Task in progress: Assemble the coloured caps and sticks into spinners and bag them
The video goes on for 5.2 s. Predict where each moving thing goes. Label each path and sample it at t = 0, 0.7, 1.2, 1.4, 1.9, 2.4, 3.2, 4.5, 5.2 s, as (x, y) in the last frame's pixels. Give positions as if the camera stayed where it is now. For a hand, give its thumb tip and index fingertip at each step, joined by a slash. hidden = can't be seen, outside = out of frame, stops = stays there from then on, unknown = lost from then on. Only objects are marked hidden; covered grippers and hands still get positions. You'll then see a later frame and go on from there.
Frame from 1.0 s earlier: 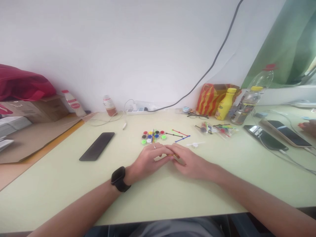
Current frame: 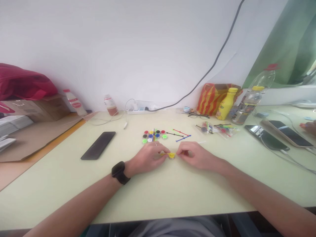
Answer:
yellow cap-and-stick spinner: (171, 155) (176, 161) stops
green stick: (173, 132) (173, 132) (173, 132) (173, 132) (173, 132) (173, 132) (173, 130) (183, 126) (188, 132)
left hand: (166, 156)/(172, 155) (173, 167)/(176, 165) (171, 158)/(175, 151) (168, 153)/(172, 148) (167, 152)/(172, 149) (162, 140)/(166, 134) (159, 135)/(162, 133) (166, 133)/(159, 134) (171, 135)/(170, 134)
right hand: (181, 155)/(180, 159) (185, 161)/(184, 165) (185, 154)/(183, 155) (191, 142)/(198, 163) (194, 140)/(204, 161) (185, 138)/(185, 142) (177, 133)/(176, 134) (187, 128)/(182, 128) (187, 135)/(187, 140)

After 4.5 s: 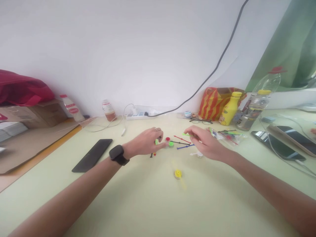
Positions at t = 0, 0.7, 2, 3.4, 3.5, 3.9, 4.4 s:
yellow cap-and-stick spinner: (178, 173) (178, 173) (178, 174) (196, 158) (200, 155) stops
black cap: hidden hidden (162, 158) (168, 164) (169, 165) (171, 166) (171, 168)
green stick: (187, 135) (194, 143) (188, 175) (201, 160) (203, 156) (192, 152) (190, 144)
left hand: (168, 143)/(160, 144) (174, 144)/(172, 143) (167, 162)/(167, 157) (173, 172)/(173, 165) (174, 173)/(174, 165) (175, 176)/(176, 166) (175, 176)/(177, 168)
right hand: (191, 137)/(185, 136) (191, 146)/(191, 151) (191, 175)/(179, 176) (199, 159)/(206, 167) (202, 155)/(208, 162) (194, 157)/(192, 166) (192, 153)/(185, 145)

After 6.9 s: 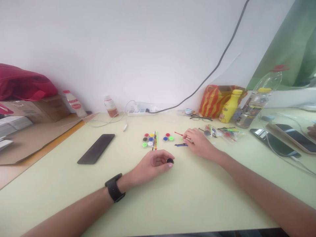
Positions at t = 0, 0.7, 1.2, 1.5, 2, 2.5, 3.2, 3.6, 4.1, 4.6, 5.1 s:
black stick: (182, 144) (183, 131) (169, 156) (167, 158) (165, 165) (164, 170) (171, 164) (171, 161) (173, 164) (170, 161) (171, 160)
left hand: (175, 166)/(176, 161) (175, 166)/(176, 162) (174, 165)/(176, 159) (174, 162)/(176, 157) (172, 167)/(174, 159) (170, 168)/(169, 168) (171, 164)/(169, 158) (170, 162)/(168, 156) (172, 165)/(171, 158) (170, 159)/(168, 153) (169, 157)/(169, 152)
right hand: (186, 140)/(184, 143) (187, 131)/(187, 134) (178, 155)/(175, 159) (179, 158)/(176, 157) (180, 163)/(180, 164) (178, 165)/(178, 165) (184, 156)/(182, 133) (190, 143)/(202, 170) (176, 163)/(181, 161) (183, 158)/(185, 134) (178, 167)/(185, 169)

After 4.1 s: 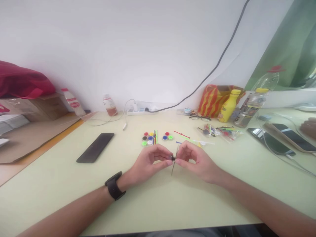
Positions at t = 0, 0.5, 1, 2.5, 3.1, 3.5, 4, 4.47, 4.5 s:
black cap: (173, 159) (170, 154) (170, 154) (173, 157) (171, 154) (173, 158) (172, 156) (171, 153) (171, 152)
black stick: (175, 160) (172, 156) (172, 156) (175, 159) (173, 158) (175, 160) (174, 158) (174, 154) (172, 153)
left hand: (172, 163)/(171, 156) (170, 157)/(168, 152) (169, 155)/(169, 150) (171, 160)/(172, 154) (170, 157)/(170, 152) (172, 162)/(172, 156) (171, 160)/(171, 154) (170, 156)/(169, 151) (171, 156)/(169, 151)
right hand: (176, 161)/(180, 159) (182, 156)/(184, 133) (177, 165)/(184, 167) (177, 162)/(180, 159) (180, 161)/(198, 173) (177, 163)/(182, 163) (180, 157)/(179, 139) (180, 152)/(179, 151) (180, 151)/(178, 146)

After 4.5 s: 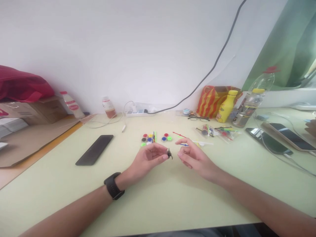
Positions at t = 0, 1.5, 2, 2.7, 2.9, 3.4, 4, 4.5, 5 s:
black cap: (169, 153) (171, 159) (170, 157) (174, 162) (181, 154) (177, 171) (200, 156) hidden hidden
black stick: (170, 154) (172, 163) (172, 160) (176, 164) (184, 154) (174, 167) (197, 154) stops
blue cap: (163, 138) (163, 138) (163, 138) (163, 138) (163, 138) (163, 138) (163, 138) (164, 139) (167, 158)
left hand: (169, 157)/(167, 153) (170, 160)/(171, 157) (169, 160)/(169, 155) (173, 170)/(172, 163) (170, 157)/(169, 154) (168, 156)/(167, 157) (166, 162)/(171, 154) (168, 163)/(172, 144) (167, 163)/(173, 156)
right hand: (178, 152)/(176, 147) (176, 164)/(173, 156) (175, 164)/(190, 169) (175, 164)/(183, 170) (183, 154)/(188, 161) (176, 172)/(181, 174) (200, 155)/(204, 158) (188, 155)/(184, 152) (185, 153)/(181, 151)

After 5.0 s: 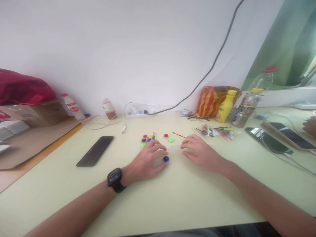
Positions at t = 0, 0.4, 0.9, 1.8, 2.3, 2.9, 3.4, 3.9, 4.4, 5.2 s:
blue stick: (180, 145) (181, 146) (164, 160) (165, 162) (172, 160) (170, 159) (171, 159) (171, 160) (170, 160) (170, 158)
left hand: (166, 163)/(172, 156) (169, 165)/(168, 162) (173, 166)/(175, 159) (170, 166)/(172, 160) (170, 168)/(173, 164) (168, 159)/(168, 154) (169, 160)/(169, 157) (170, 161)/(171, 156) (169, 157)/(169, 156) (168, 159)/(168, 156)
right hand: (184, 153)/(181, 152) (184, 148)/(184, 150) (176, 163)/(174, 163) (176, 160)/(176, 160) (176, 160)/(174, 158) (180, 158)/(174, 146) (175, 164)/(183, 165) (175, 162)/(174, 155) (177, 162)/(177, 164) (175, 160)/(174, 148)

